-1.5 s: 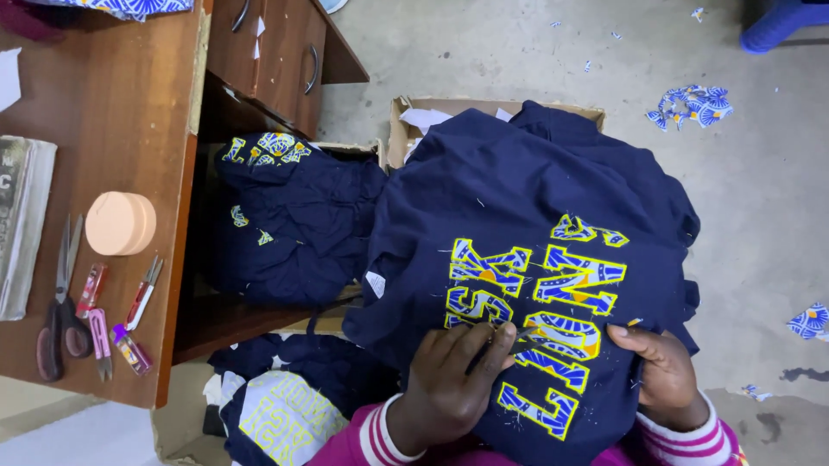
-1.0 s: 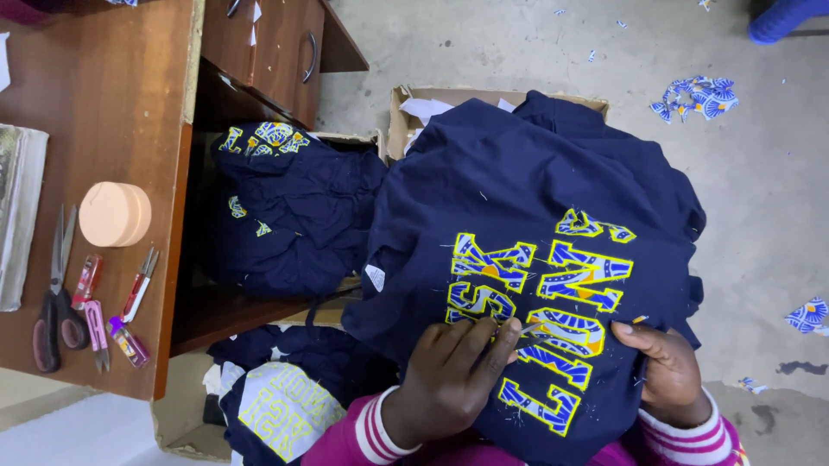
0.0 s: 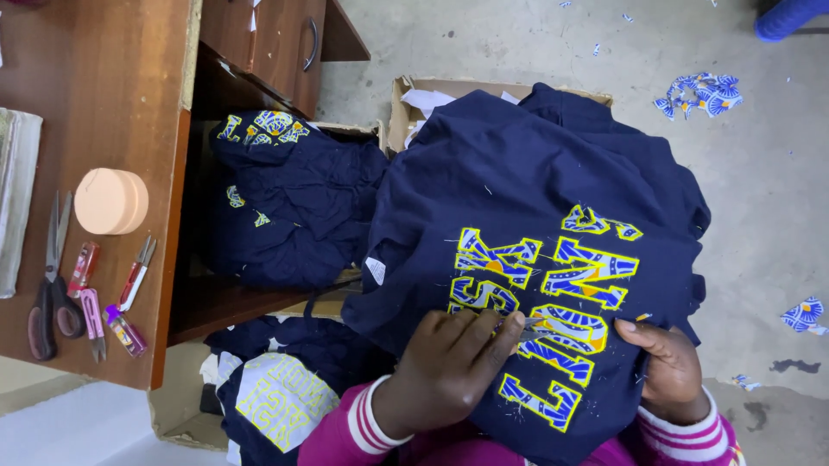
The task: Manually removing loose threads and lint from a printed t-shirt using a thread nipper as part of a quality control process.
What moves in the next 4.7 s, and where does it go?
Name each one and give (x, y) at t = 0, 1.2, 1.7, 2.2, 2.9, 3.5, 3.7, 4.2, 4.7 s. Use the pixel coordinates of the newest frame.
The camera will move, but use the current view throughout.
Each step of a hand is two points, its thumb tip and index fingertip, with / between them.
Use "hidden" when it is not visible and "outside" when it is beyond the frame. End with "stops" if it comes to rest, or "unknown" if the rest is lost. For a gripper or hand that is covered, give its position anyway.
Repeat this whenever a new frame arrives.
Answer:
purple thread nipper with dark blades: (523, 326) (523, 327) (526, 333) (530, 331) (556, 362) (557, 352) (556, 364) (547, 360) (546, 353)
left hand: (506, 352)/(519, 319) (515, 349)/(520, 321) (505, 347)/(524, 319) (526, 351)/(540, 320) (560, 386)/(554, 343) (554, 383)/(553, 339) (553, 389)/(554, 347) (543, 379)/(554, 341) (538, 368)/(555, 337)
right hand: (614, 322)/(603, 286) (612, 322)/(596, 286) (614, 321)/(598, 284) (614, 320)/(597, 285) (610, 330)/(617, 277) (609, 330)/(614, 283) stops

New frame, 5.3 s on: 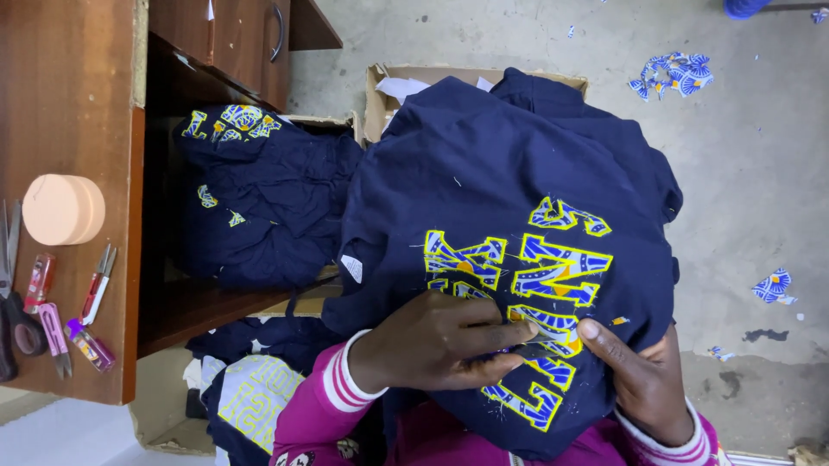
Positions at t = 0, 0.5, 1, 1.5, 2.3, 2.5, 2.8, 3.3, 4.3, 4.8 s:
purple thread nipper with dark blades: (525, 346) (529, 341) (529, 340) (530, 343) (532, 342) (533, 341) (534, 343) (534, 344) (535, 359) (526, 366)
left hand: (517, 362)/(530, 332) (516, 354)/(531, 331) (511, 351)/(528, 331) (513, 354)/(532, 332) (519, 353)/(534, 334) (517, 352)/(532, 334) (516, 355)/(536, 334) (520, 363)/(531, 339) (531, 385)/(530, 344) (536, 384)/(517, 340)
right hand: (582, 322)/(595, 261) (583, 322)/(598, 260) (582, 324)/(592, 266) (582, 324)/(595, 263) (582, 323)/(595, 261) (584, 323)/(590, 267) (583, 326)/(589, 271) (583, 327)/(588, 277) (578, 325)/(581, 293) (562, 317)/(566, 301)

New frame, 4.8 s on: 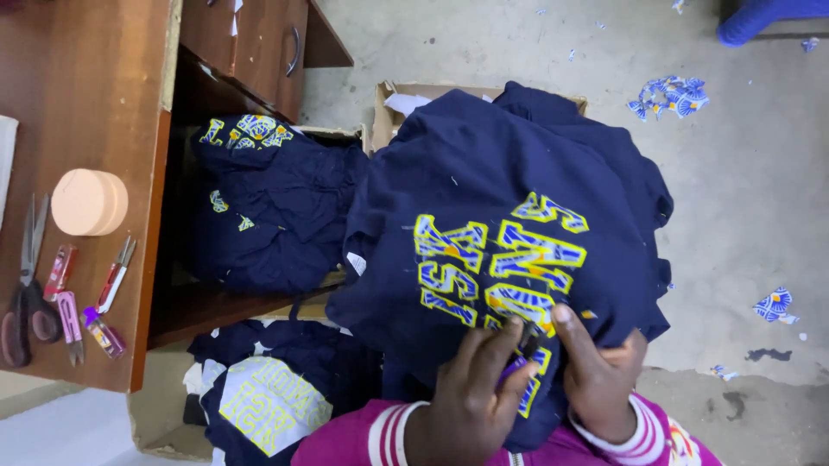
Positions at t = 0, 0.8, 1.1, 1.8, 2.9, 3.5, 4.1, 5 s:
navy t-shirt with ISK LIONS lettering: (499, 246) (548, 227) stops
purple thread nipper with dark blades: (525, 348) (541, 318) (543, 320) (539, 315) (540, 307) (544, 309) (550, 319) (547, 325)
left hand: (534, 366)/(516, 322) (534, 334)/(545, 304) (544, 339)/(546, 300) (532, 323)/(543, 290) (526, 313)/(550, 293) (536, 316)/(554, 294) (546, 330)/(552, 297) (545, 337)/(547, 301)
right hand: (560, 303)/(563, 290) (565, 332)/(593, 276) (573, 335)/(587, 294) (576, 337)/(591, 294) (577, 342)/(605, 299) (579, 340)/(607, 297) (576, 339)/(602, 298) (599, 334)/(588, 293)

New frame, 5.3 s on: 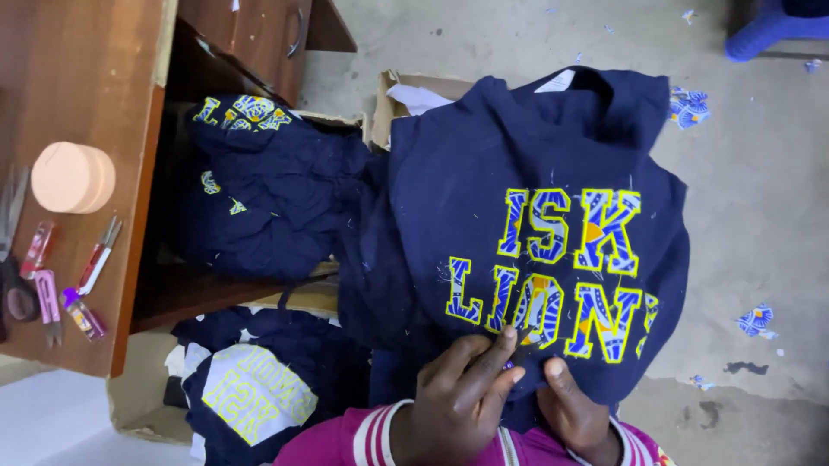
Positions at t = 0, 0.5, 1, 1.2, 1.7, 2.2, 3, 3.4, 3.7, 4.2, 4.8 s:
navy t-shirt with ISK LIONS lettering: (531, 246) (505, 241) (495, 235) (495, 235) (506, 245) (501, 259) (509, 256) (512, 258) (512, 258) (509, 260) (508, 263)
purple thread nipper with dark blades: (516, 357) (472, 365) (469, 321) (469, 323) (435, 355) (461, 338) (480, 367) stops
left hand: (518, 369)/(511, 331) (478, 373)/(458, 349) (467, 330)/(462, 300) (469, 331)/(464, 302) (439, 365)/(436, 330) (467, 355)/(461, 320) (479, 380)/(471, 352) (482, 372)/(476, 350) (481, 378)/(473, 354) stops
right hand: (553, 358)/(563, 310) (531, 376)/(506, 321) (643, 398)/(629, 394) (559, 287)/(571, 272) (558, 338)/(525, 324) (516, 333)/(490, 313) (556, 326)/(535, 294) (559, 328)/(535, 293) (557, 333)/(535, 298) (552, 341)/(532, 306) (550, 347)/(527, 316)

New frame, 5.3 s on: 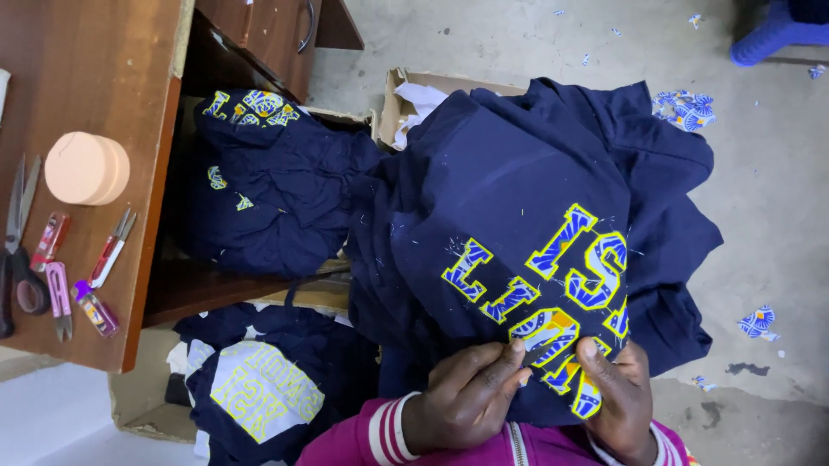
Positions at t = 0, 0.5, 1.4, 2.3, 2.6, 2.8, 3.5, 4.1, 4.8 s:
purple thread nipper with dark blades: (526, 357) (526, 357) (527, 356) (525, 355) (507, 358) (512, 357) (521, 354) stops
left hand: (526, 371)/(518, 344) (526, 371)/(520, 344) (525, 366)/(519, 344) (521, 369)/(515, 345) (509, 372)/(497, 345) (512, 369)/(500, 349) (525, 366)/(510, 351) stops
right hand: (584, 340)/(555, 307) (582, 344)/(556, 312) (575, 349)/(553, 326) (579, 348)/(556, 318) (604, 328)/(578, 292) (614, 322)/(584, 288) (609, 329)/(578, 296) (607, 332)/(576, 298) (605, 336)/(573, 301)

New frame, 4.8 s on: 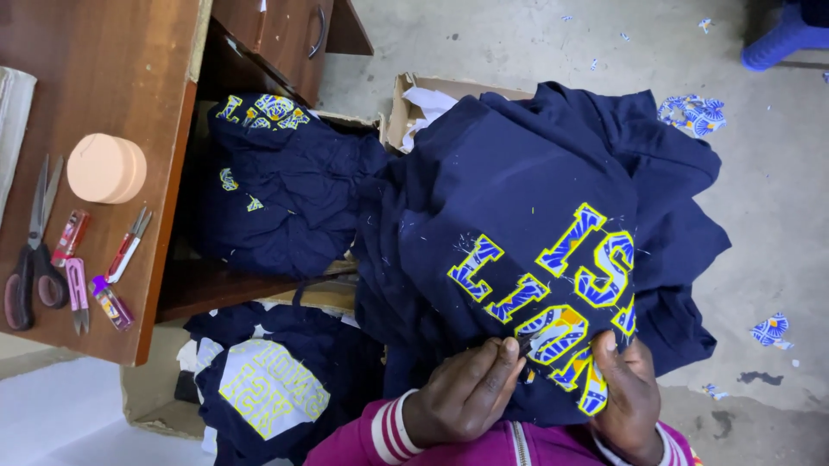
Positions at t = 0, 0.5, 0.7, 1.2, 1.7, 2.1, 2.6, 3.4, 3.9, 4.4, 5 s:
purple thread nipper with dark blades: (522, 349) (525, 350) (521, 349) (520, 351) (527, 347) (529, 348) (525, 352) (532, 348) (528, 351) (525, 336) (511, 325)
left hand: (523, 364)/(511, 347) (528, 361)/(514, 346) (522, 357)/(510, 344) (520, 365)/(510, 349) (527, 360)/(515, 345) (529, 361)/(518, 342) (526, 363)/(514, 346) (530, 367)/(521, 341) (527, 365)/(518, 347) (514, 345)/(520, 329) (503, 323)/(514, 316)
right hand: (607, 334)/(576, 301) (606, 332)/(573, 303) (605, 335)/(576, 301) (600, 337)/(569, 301) (597, 342)/(569, 303) (596, 341)/(567, 307) (594, 338)/(561, 302) (586, 345)/(562, 308) (587, 343)/(559, 308) (584, 344)/(551, 309) (583, 342)/(551, 306)

